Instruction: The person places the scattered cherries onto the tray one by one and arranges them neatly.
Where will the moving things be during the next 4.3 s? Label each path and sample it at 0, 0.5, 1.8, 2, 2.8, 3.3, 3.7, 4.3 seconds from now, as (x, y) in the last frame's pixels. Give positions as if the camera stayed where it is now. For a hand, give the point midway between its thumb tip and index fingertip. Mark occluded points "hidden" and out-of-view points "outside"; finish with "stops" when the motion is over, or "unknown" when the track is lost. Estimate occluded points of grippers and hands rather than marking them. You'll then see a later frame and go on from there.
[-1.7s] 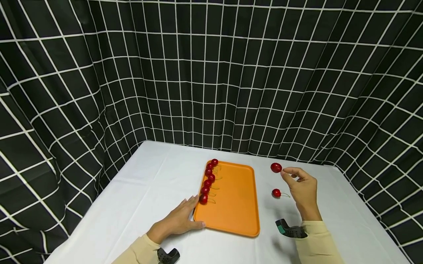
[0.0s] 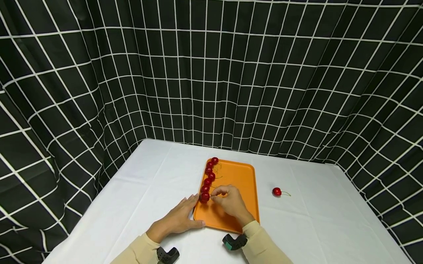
dark red cherry: (205, 197) (203, 205) (205, 215) (203, 213) (203, 208) stops
right hand: (215, 198) (213, 205) (211, 207) (212, 207) (213, 212) (212, 208) (213, 207) (246, 177)

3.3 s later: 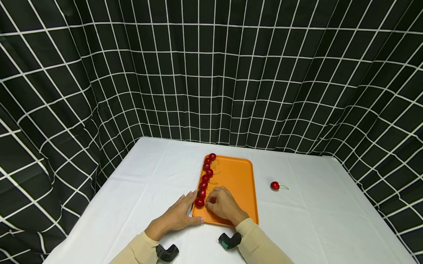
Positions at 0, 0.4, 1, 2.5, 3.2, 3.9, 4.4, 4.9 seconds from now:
bright red cherry: (275, 186) (275, 186) (275, 186) (275, 187) (280, 171) (257, 166) (230, 176) (211, 190)
right hand: (210, 205) (211, 204) (244, 173) (286, 188) (291, 173) (269, 168) (242, 179) (222, 192)

